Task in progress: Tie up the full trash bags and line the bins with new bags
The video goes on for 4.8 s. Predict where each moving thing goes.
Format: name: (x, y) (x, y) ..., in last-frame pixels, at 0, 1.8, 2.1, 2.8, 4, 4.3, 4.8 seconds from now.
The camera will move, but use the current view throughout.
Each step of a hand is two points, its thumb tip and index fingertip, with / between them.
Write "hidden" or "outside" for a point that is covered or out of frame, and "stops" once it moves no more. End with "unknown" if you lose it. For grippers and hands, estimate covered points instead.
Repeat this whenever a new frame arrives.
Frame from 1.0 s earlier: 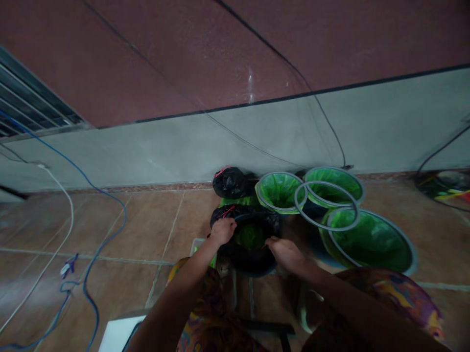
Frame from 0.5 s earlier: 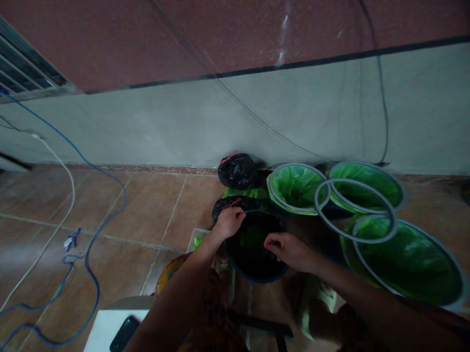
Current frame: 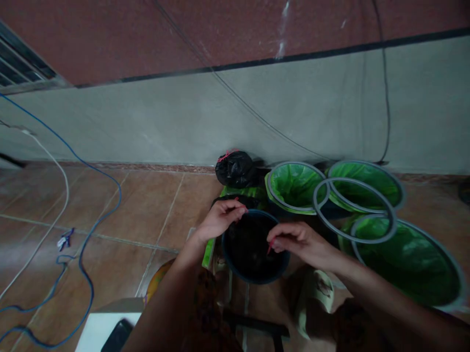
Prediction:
left hand: (247, 210)/(248, 215) (262, 218)/(260, 231) (269, 227)/(271, 233) (271, 230)/(272, 243) (264, 226)/(269, 225) (267, 220)/(264, 224) (256, 216)/(253, 223)
right hand: (269, 240)/(266, 244) (275, 208)/(273, 209) (265, 225)/(255, 214) (269, 212)/(271, 207) (269, 230)/(262, 227) (266, 225)/(263, 225) (277, 214)/(274, 220)

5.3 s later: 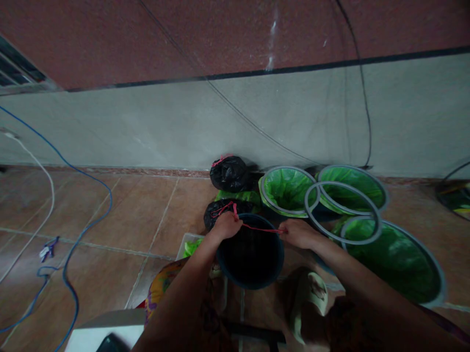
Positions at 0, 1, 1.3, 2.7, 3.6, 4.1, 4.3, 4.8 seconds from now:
black trash bag with red drawstring: (250, 252) (253, 255) (252, 254) (253, 254) (253, 253) (250, 261) (250, 261) (229, 240)
left hand: (240, 222)/(238, 230) (259, 232)/(262, 237) (257, 231)/(258, 231) (259, 223)/(261, 221) (246, 241)/(252, 227) unknown
right hand: (282, 235)/(282, 240) (258, 223)/(258, 233) (261, 227)/(263, 236) (259, 225)/(259, 228) (275, 240)/(265, 228) (259, 262)/(252, 235) (256, 250)/(251, 234) (236, 207)/(234, 200)

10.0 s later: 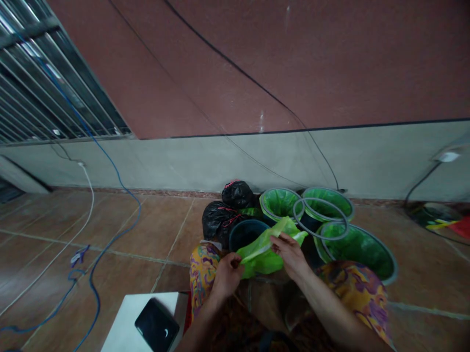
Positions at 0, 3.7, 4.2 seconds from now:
green plastic bin liner: (266, 250) (250, 249) (252, 254)
left hand: (240, 267)/(243, 266) (246, 237)/(250, 236) (241, 244)/(242, 245)

